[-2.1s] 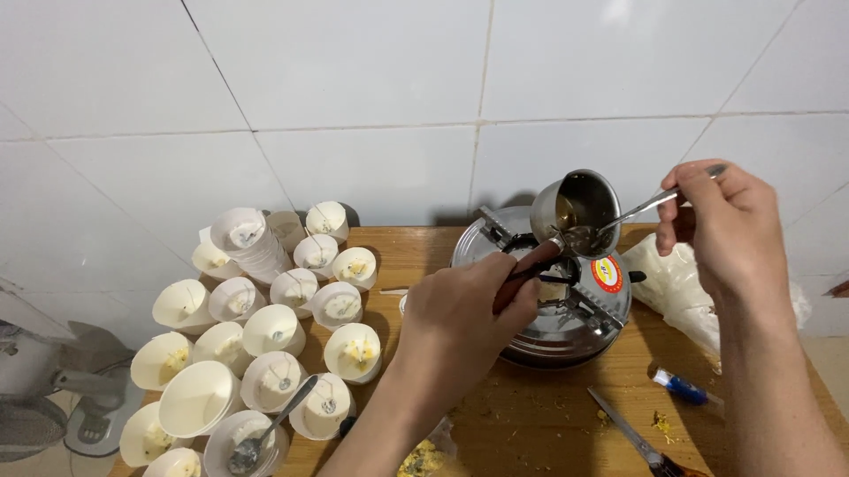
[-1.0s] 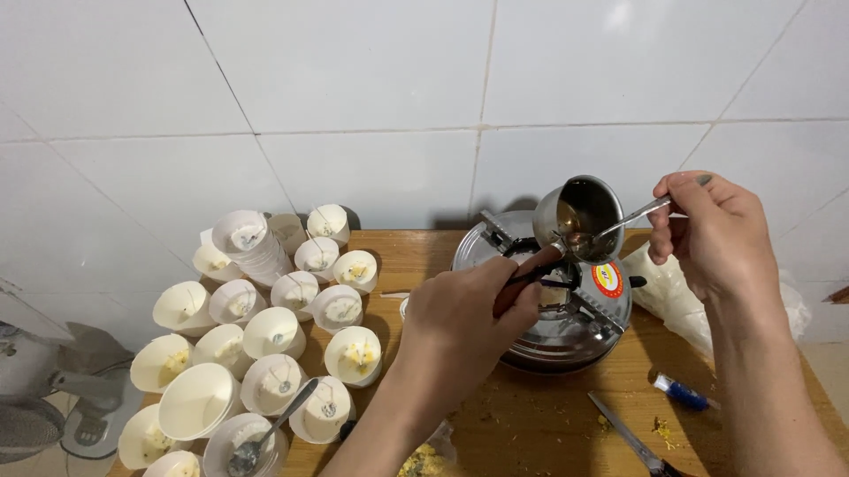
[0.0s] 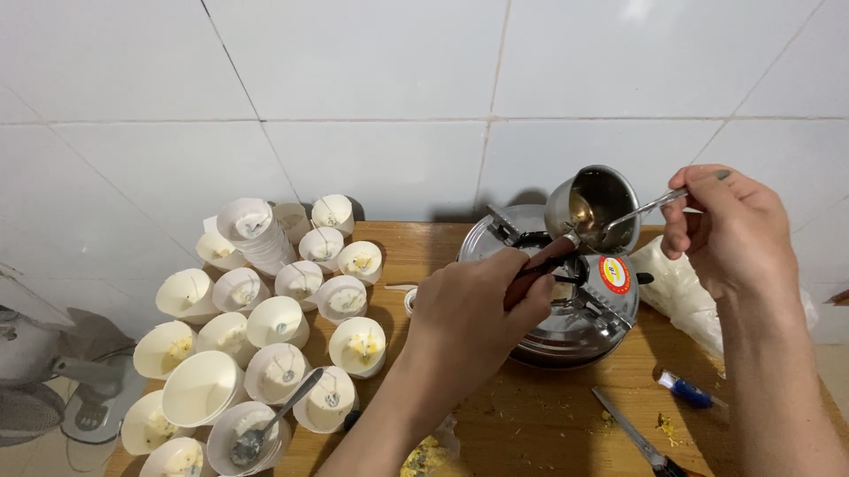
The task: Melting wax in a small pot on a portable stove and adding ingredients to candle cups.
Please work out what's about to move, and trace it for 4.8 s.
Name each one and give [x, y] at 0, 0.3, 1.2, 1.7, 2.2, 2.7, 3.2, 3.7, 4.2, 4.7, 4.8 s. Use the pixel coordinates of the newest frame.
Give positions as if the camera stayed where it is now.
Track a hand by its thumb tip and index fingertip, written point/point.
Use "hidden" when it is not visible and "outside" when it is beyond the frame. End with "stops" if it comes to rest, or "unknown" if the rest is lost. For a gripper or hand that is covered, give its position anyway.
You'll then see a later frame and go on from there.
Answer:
long metal spoon: [650, 207] [689, 185] [680, 180] [643, 208] [686, 188] [659, 197] [683, 202] [669, 215] [712, 191] [683, 205] [694, 203]
right hand: [689, 175]/[680, 186] [759, 152]/[736, 170] [759, 153]/[728, 171] [683, 179]/[668, 193] [753, 164]/[726, 179] [705, 169]/[682, 187] [728, 175]/[705, 191] [711, 187]/[691, 203] [786, 189]/[754, 195] [728, 199]/[699, 216] [738, 203]/[707, 217]

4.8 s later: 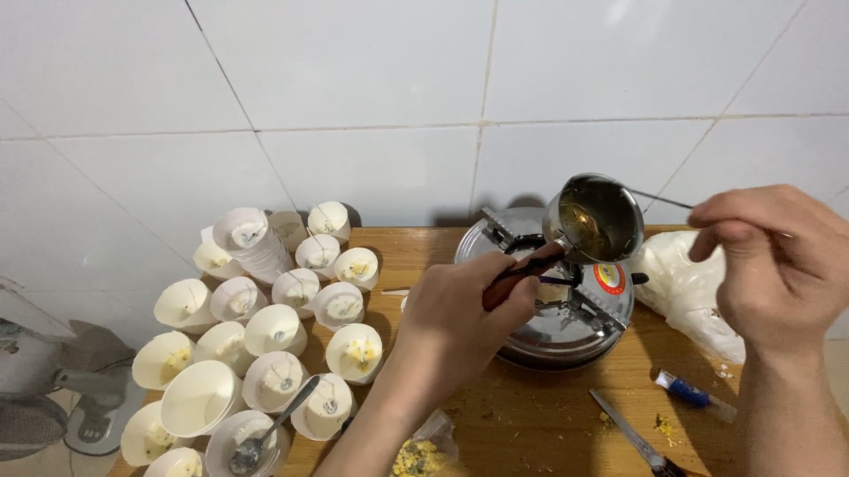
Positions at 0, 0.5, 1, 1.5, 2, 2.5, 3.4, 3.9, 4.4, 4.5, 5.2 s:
long metal spoon: [682, 204] [665, 204] [658, 215] [686, 226] [677, 225] [669, 225] [675, 214] [672, 229] [661, 218] [661, 236] [662, 212]
right hand: [725, 204]/[696, 218] [697, 199]/[672, 219] [691, 199]/[669, 227] [716, 219]/[694, 233] [719, 208]/[695, 226] [708, 202]/[684, 221] [716, 200]/[693, 211] [709, 206]/[686, 221] [691, 206]/[670, 227] [692, 211]/[671, 231] [693, 203]/[670, 219]

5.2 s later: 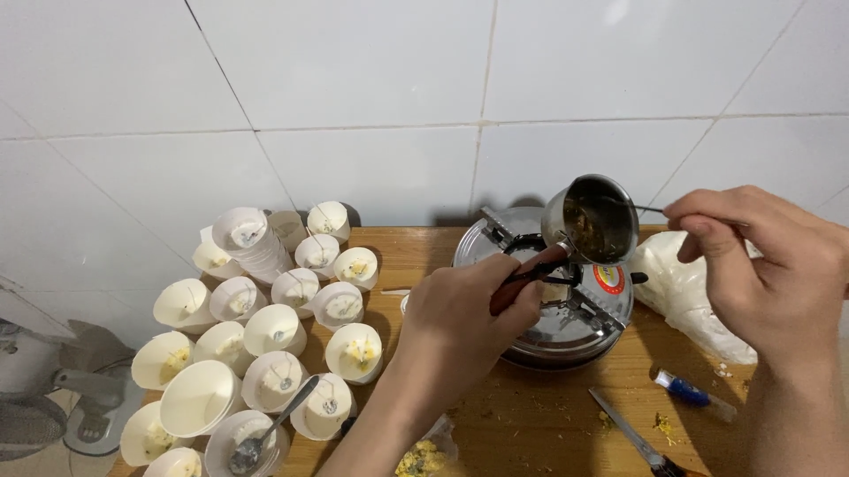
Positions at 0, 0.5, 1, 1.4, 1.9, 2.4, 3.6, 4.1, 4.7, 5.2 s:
long metal spoon: [662, 211] [676, 228] [683, 232] [681, 228] [677, 215] [676, 243] [654, 208] [704, 190] [650, 209] [690, 185]
right hand: [693, 202]/[670, 218] [706, 214]/[684, 232] [724, 209]/[702, 219] [729, 207]/[707, 213] [712, 207]/[690, 218] [711, 227]/[689, 237] [694, 176]/[681, 190] [776, 162]/[749, 175] [690, 173]/[679, 189] [764, 155]/[737, 170]

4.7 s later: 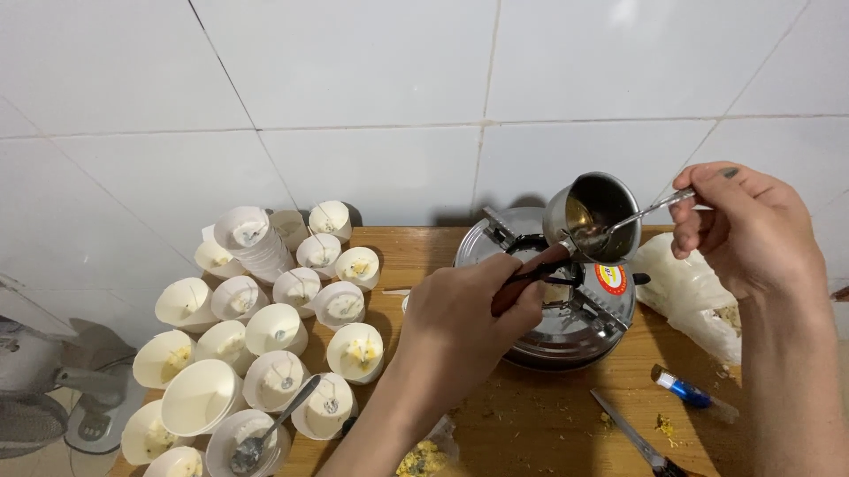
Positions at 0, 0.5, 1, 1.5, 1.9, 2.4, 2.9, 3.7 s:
long metal spoon: [653, 208] [693, 183] [661, 211] [683, 199] [651, 211] [679, 200] [644, 210] [685, 202]
right hand: [694, 172]/[683, 188] [769, 154]/[741, 169] [697, 172]/[678, 195] [745, 180]/[721, 192] [688, 175]/[675, 192] [730, 180]/[709, 194] [682, 178]/[671, 192] [742, 171]/[717, 192]

